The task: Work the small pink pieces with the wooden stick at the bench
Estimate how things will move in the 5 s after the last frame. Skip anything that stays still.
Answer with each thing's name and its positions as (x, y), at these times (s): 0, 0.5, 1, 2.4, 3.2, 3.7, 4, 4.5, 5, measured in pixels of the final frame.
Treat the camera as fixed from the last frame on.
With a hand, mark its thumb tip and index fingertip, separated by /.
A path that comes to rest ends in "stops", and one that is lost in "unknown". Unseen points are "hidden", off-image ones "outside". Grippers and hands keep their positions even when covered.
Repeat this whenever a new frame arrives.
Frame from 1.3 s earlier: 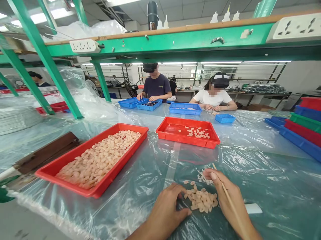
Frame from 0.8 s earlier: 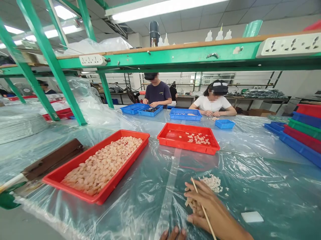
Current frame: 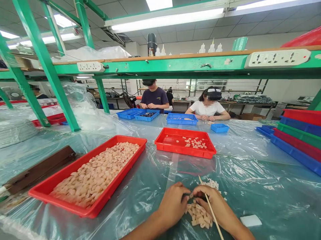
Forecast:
wooden stick: (211, 208) (217, 202) (234, 201) (238, 185) (235, 198) (235, 198) (235, 198) (239, 192) (236, 190)
handful of pink pieces: (199, 214) (205, 214) hidden hidden (199, 139) stops
small clump of pink pieces: hidden hidden hidden (208, 199) (207, 209) hidden hidden hidden hidden
left hand: (185, 198)/(195, 199) (204, 207)/(199, 195) (222, 231)/(217, 212) unknown
right hand: (199, 198)/(194, 200) (210, 183)/(204, 180) (225, 173)/(220, 172) (228, 173)/(223, 172) (226, 177)/(220, 175) stops

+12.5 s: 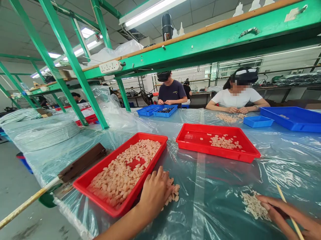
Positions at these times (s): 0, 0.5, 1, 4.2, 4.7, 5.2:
wooden stick: hidden (281, 224) (250, 228) outside outside outside
handful of pink pieces: (171, 191) (166, 186) stops
left hand: (172, 185)/(170, 175) (185, 195)/(192, 199) (225, 217)/(228, 213) unknown

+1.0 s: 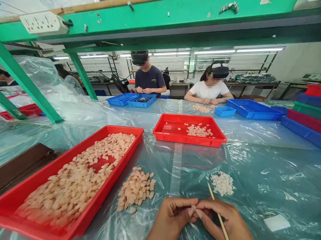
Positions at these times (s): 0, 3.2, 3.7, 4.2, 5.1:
wooden stick: (218, 211) (203, 228) (231, 226) (258, 218) hidden
small pink piece: (193, 211) hidden hidden hidden outside
right hand: (198, 209)/(195, 215) (188, 210)/(177, 211) (215, 205)/(204, 206) (215, 202)/(214, 236) unknown

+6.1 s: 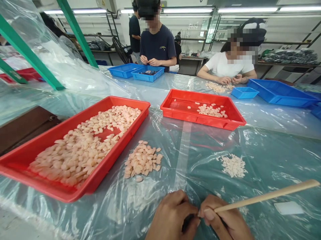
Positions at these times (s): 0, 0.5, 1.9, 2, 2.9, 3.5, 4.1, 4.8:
wooden stick: hidden (263, 222) (270, 170) (271, 170) (271, 171) (234, 210) (229, 214) (261, 205)
small pink piece: (199, 215) hidden (218, 210) (216, 204) (206, 191) stops
small pink piece: hidden hidden hidden hidden hidden (193, 194) (201, 202) (199, 204)
left hand: (191, 217)/(199, 218) (190, 217)/(197, 221) (219, 214)/(227, 210) (227, 208)/(225, 201) (180, 180)/(187, 175) (198, 195)/(197, 189) (216, 206)/(209, 199) (197, 209)/(206, 201)

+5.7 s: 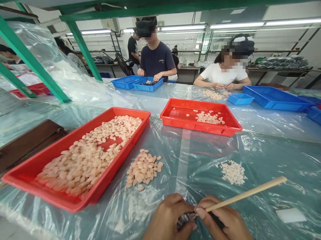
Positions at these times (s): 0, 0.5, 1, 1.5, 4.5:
wooden stick: hidden hidden (244, 200) (268, 208) (220, 208)
left hand: (192, 225)/(196, 218) (189, 222)/(194, 222) (189, 221)/(193, 226) (186, 224)/(194, 224) (215, 209)/(210, 202)

